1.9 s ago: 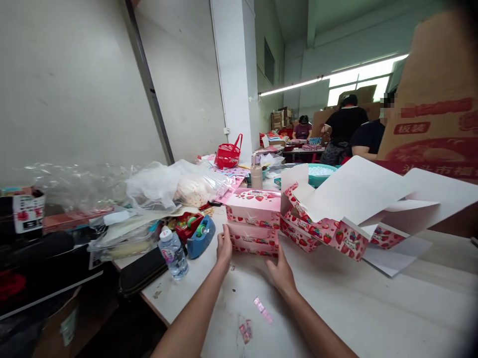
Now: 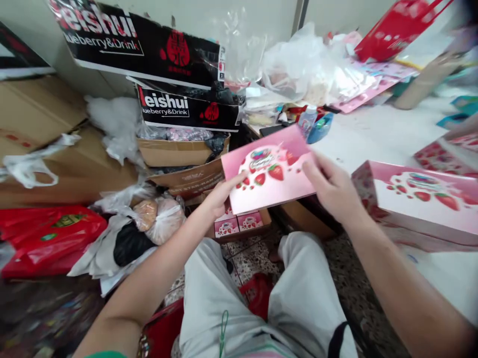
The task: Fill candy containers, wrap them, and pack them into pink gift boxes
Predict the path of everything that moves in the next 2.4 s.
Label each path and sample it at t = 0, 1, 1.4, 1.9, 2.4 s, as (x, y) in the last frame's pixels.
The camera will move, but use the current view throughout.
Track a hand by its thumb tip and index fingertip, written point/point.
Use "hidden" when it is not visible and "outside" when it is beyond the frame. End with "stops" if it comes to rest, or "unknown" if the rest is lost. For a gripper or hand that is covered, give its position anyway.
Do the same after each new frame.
pink strawberry gift box: (269, 169) (250, 217) stops
pink strawberry gift box: (422, 197) (422, 197) (422, 197) (403, 192) (347, 179)
left hand: (248, 176)/(250, 178) (246, 218)/(241, 219) (275, 180)/(272, 175) unknown
right hand: (307, 164)/(301, 153) (277, 214)/(275, 214) (282, 216)/(276, 212) outside (399, 190)/(425, 169)

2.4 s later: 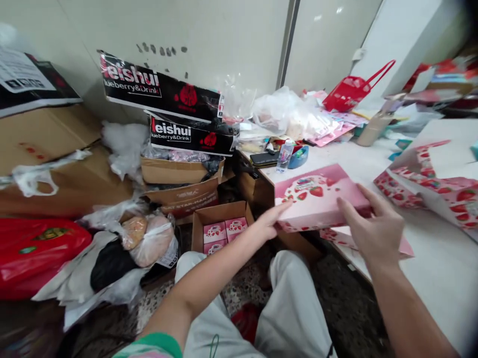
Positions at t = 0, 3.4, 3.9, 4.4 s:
pink strawberry gift box: (317, 197) hidden (238, 215) (238, 215)
pink strawberry gift box: (345, 239) (223, 222) hidden hidden
left hand: (291, 203)/(294, 205) (215, 223)/(215, 226) unknown
right hand: (341, 200)/(357, 186) (250, 230)/(249, 223) (255, 236)/(254, 237) (254, 237)/(254, 238)

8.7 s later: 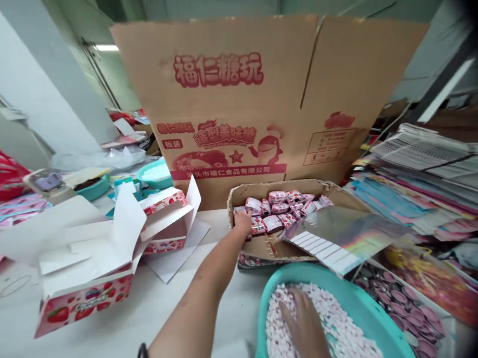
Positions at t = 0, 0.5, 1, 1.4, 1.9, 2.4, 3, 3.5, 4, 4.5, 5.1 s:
small pink printed candy container: (241, 213) (248, 204) (312, 339) outside outside outside outside outside outside outside outside
left hand: (249, 227)/(249, 214) (249, 216)/(249, 211) (345, 356)/(300, 315) outside outside outside outside outside outside outside outside

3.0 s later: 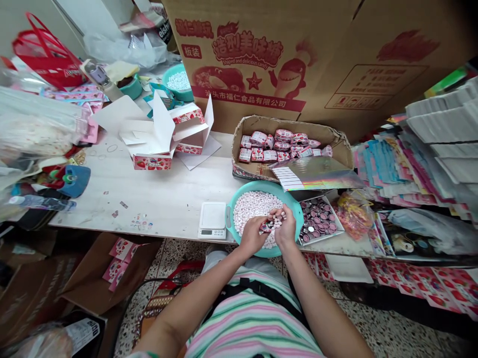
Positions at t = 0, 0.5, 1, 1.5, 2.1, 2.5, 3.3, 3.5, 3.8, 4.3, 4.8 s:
small pink printed candy container: (267, 226) (269, 227) (269, 227) (251, 224) (238, 230) (251, 233) (267, 232) (269, 231) (268, 230) (268, 229) (256, 226)
handful of pale pink candies: (278, 221) (279, 224) hidden hidden hidden (274, 225) (292, 224) (285, 223) (279, 223) hidden hidden
left hand: (268, 233)/(272, 219) (272, 232)/(275, 219) (276, 233)/(275, 219) (256, 230)/(253, 217) (243, 233)/(240, 220) (252, 239)/(254, 224) (269, 239)/(272, 224) (269, 239)/(276, 223) (270, 237)/(274, 221) (270, 236)/(272, 221) (262, 233)/(261, 219)
right hand: (284, 206)/(279, 216) (288, 206)/(279, 216) (296, 211)/(276, 223) (280, 222)/(277, 219) (251, 227)/(253, 232) (277, 214)/(275, 212) (296, 210)/(291, 214) (294, 210)/(286, 214) (290, 210)/(278, 215) (295, 208)/(283, 218) (280, 223)/(275, 224)

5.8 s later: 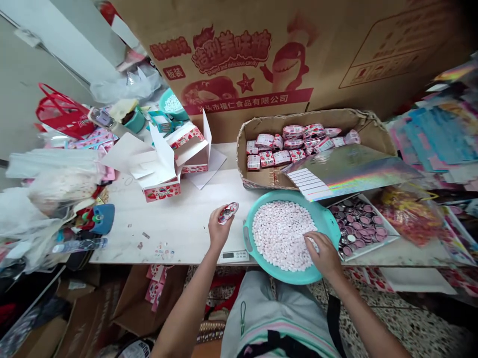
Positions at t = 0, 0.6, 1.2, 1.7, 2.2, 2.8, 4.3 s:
small pink printed candy container: (228, 213) (229, 237) (229, 238) (230, 236) (255, 242) (228, 234) (226, 237)
left hand: (231, 219)/(227, 209) (231, 247)/(219, 232) (229, 287)/(215, 274) (233, 243)/(223, 234) (253, 247)/(253, 238) (236, 237)/(226, 232) (226, 260)/(215, 249)
right hand: (308, 243)/(305, 239) (309, 250)/(306, 247) (307, 260)/(305, 257) (315, 264)/(312, 260) (319, 259)/(314, 257) (325, 259)/(320, 256) (322, 259)/(318, 257)

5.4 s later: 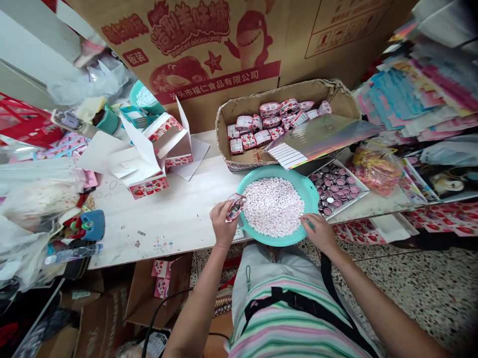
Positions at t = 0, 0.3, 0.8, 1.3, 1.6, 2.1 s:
small pink printed candy container: (235, 209) (220, 212) (216, 217) (220, 217) stops
left hand: (238, 212)/(232, 202) (226, 214)/(217, 209) (221, 219)/(215, 213) (219, 234)/(208, 223) (215, 238)/(207, 232) (213, 229)/(213, 226)

